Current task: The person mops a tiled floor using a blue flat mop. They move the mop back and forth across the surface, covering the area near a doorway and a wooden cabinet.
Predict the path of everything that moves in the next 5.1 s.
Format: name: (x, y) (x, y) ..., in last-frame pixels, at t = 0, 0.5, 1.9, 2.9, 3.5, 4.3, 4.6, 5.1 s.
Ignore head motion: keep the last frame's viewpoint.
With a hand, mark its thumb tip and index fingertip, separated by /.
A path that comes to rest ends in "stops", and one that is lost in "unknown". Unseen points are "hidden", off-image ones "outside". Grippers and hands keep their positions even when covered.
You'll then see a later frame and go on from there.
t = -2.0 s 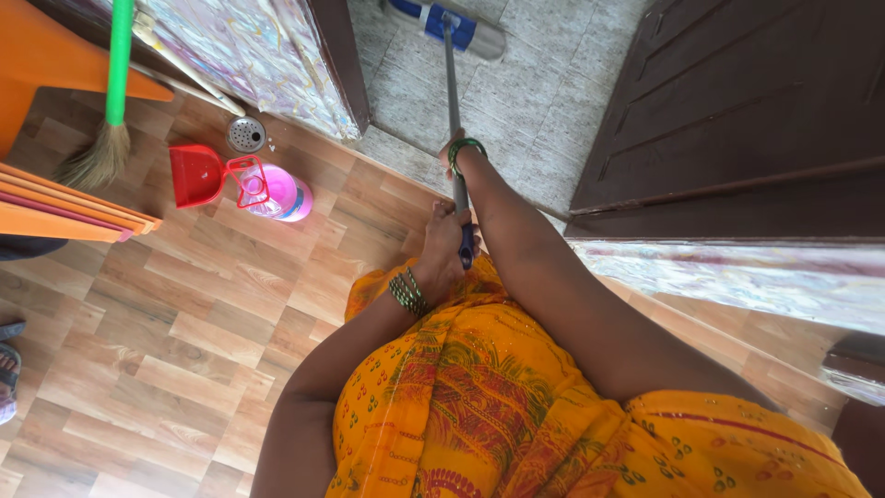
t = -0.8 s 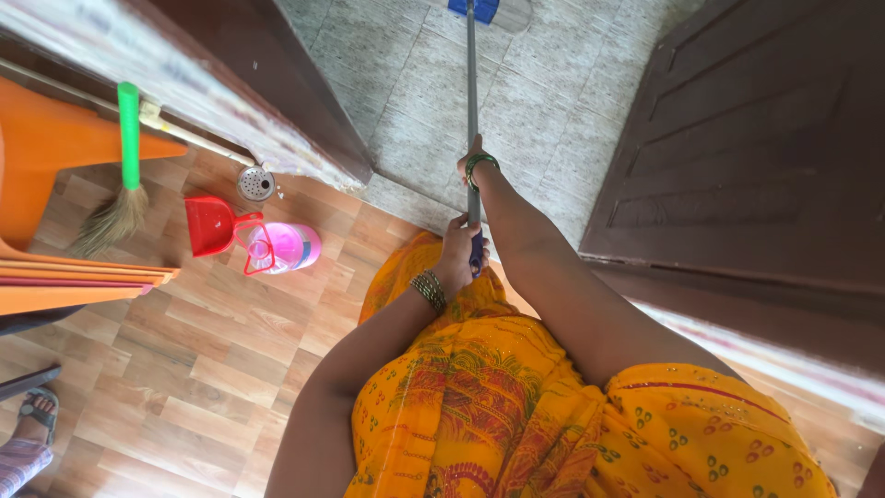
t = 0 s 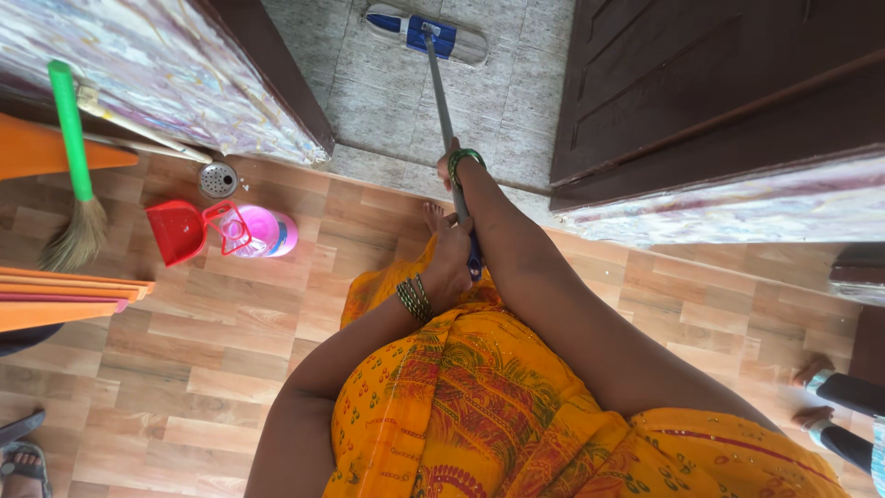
blue flat mop with grey handle: (444, 111) (453, 21) (466, 125) (501, 0) (495, 53) (492, 119) (507, 59) (521, 3)
left hand: (469, 217)/(463, 213) (483, 127)/(474, 125) (488, 224)/(478, 223) (520, 100)/(508, 107) (499, 166)/(493, 167) (503, 224)/(498, 218) (511, 166)/(499, 162) (520, 114)/(513, 119)
right hand: (443, 175)/(460, 136) (452, 100)/(466, 65) (456, 173)/(475, 156) (495, 82)/(505, 53) (485, 129)/(499, 99) (479, 171)/(500, 145) (493, 128)/(509, 101) (505, 92)/(520, 60)

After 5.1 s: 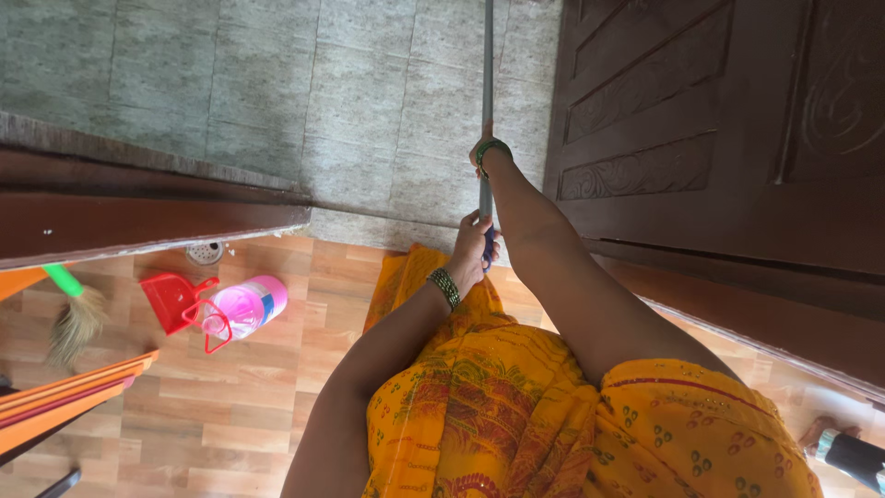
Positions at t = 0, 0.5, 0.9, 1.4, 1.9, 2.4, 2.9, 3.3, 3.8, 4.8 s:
blue flat mop with grey handle: (488, 76) (471, 153) (454, 244) (465, 207) (487, 102) (477, 131) (452, 245) (450, 259) (471, 163) (463, 191)
left hand: (489, 214)/(484, 211) (469, 287)/(465, 280) (456, 380)/(459, 383) (467, 342)/(473, 343) (491, 231)/(493, 239) (470, 264)/(477, 272) (446, 374)/(453, 390) (451, 396)/(455, 410) (474, 297)/(477, 302) (459, 322)/(465, 332)
right hand: (481, 159)/(496, 120) (463, 213)/(478, 177) (453, 268)/(471, 234) (463, 247)/(479, 214) (476, 176)/(493, 138) (463, 202)/(479, 161) (449, 275)/(466, 239) (448, 285)/(469, 247) (466, 220)/(483, 184) (457, 243)/(471, 205)

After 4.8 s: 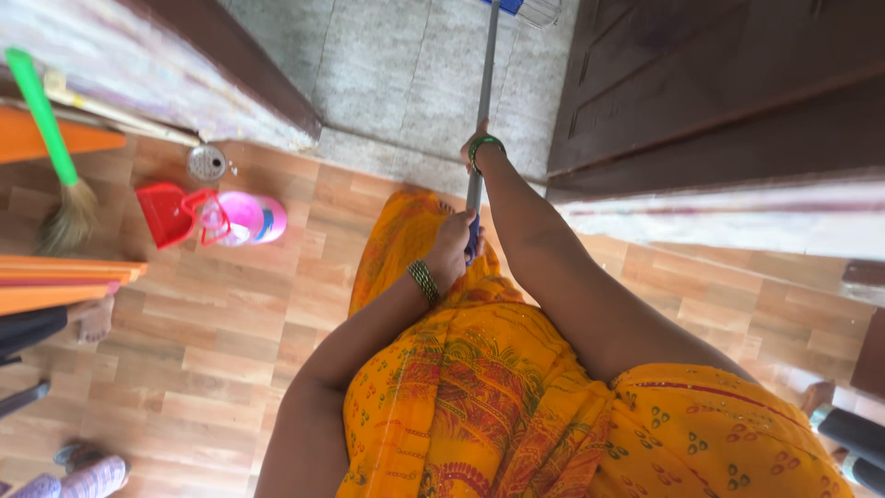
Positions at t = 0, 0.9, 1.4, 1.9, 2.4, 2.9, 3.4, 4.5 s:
blue flat mop with grey handle: (487, 83) (480, 122) (506, 25) (490, 66) (471, 172) (477, 151) (504, 34) (471, 145)
left hand: (472, 209)/(477, 221) (491, 252)/(489, 259) (518, 149)/(518, 154) (485, 198)/(485, 208) (471, 295)/(475, 304) (489, 278)/(490, 288) (523, 161)/(523, 166) (478, 264)/(481, 276)
right hand: (471, 155)/(488, 119) (475, 175)/(495, 142) (497, 103)/(515, 67) (475, 142)/(493, 106) (458, 212)/(480, 177) (469, 197)/(492, 166) (496, 111)/(513, 77) (461, 188)/(481, 159)

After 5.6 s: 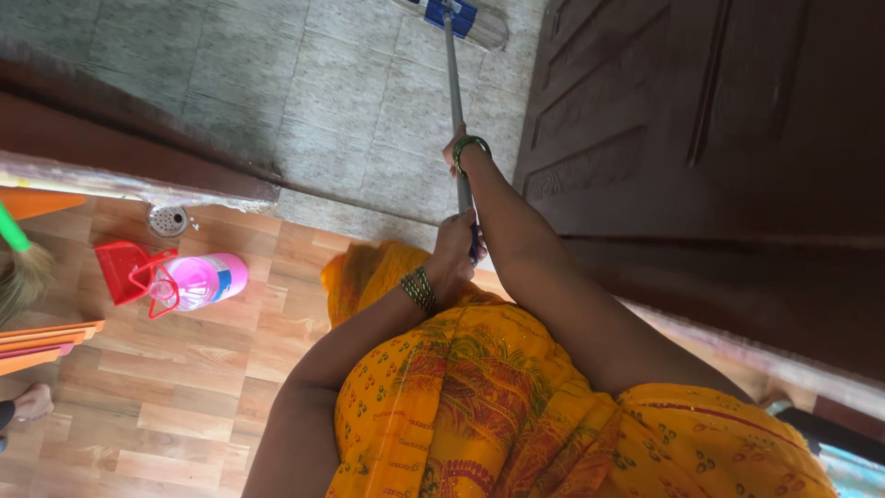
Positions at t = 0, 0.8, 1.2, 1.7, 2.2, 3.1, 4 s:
blue flat mop with grey handle: (455, 91) outside outside outside outside outside outside
left hand: (473, 209)/(478, 218) (475, 49)/(480, 60) outside (448, 34)/(453, 43) (417, 92)/(425, 104) (415, 79)/(421, 92) outside
right hand: (453, 156)/(469, 123) (461, 26)/outside outside (436, 22)/outside (404, 77)/(414, 36) (388, 71)/(392, 25) outside

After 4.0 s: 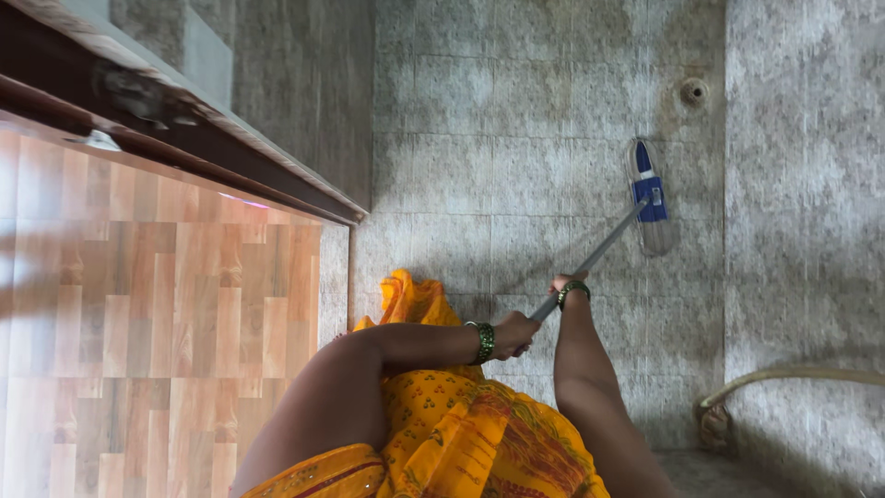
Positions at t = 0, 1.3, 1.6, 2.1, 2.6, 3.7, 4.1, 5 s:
blue flat mop with grey handle: (606, 246) (458, 284) (490, 263) (564, 200) (549, 209) (481, 237) (508, 152) (485, 188)
left hand: (540, 322)/(532, 332) (403, 357)/(402, 374) (428, 350)/(429, 364) (532, 298)/(530, 313) (517, 305)/(515, 322) (469, 332)/(455, 333) (504, 256)/(506, 268) (484, 296)/(490, 311)
right hand: (552, 282)/(592, 268) (431, 303)/(433, 313) (457, 289)/(468, 289) (530, 249)/(560, 228) (518, 258)/(549, 227) (467, 282)/(481, 261) (496, 211)/(518, 175) (481, 244)/(496, 205)

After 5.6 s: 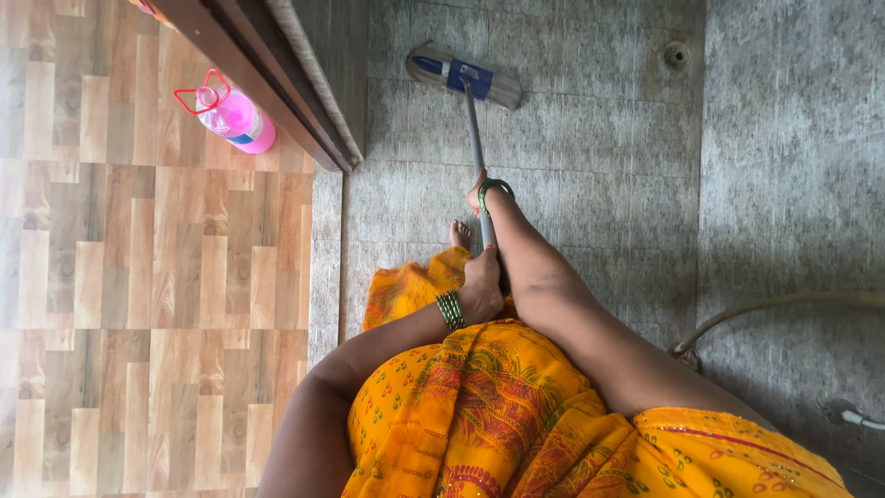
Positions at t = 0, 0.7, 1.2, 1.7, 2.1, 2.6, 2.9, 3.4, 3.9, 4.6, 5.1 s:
blue flat mop with grey handle: (476, 141) (499, 39) outside outside outside outside (535, 12) (539, 62) (532, 34) outside outside
left hand: (493, 244)/(503, 256) (523, 131)/(538, 144) (539, 40)/(551, 56) outside outside (559, 51)/(569, 63) (562, 107)/(565, 116) (583, 131)/(571, 131) (566, 121)/(548, 124) outside (534, 32)/(523, 35)
right hand: (476, 198)/(488, 168) (497, 111)/(505, 83) (507, 38)/(515, 9) outside outside (529, 40)/(531, 5) (527, 90)/(531, 64) (524, 117)/(534, 101) (531, 106)/(536, 67) outside (502, 34)/(504, 5)

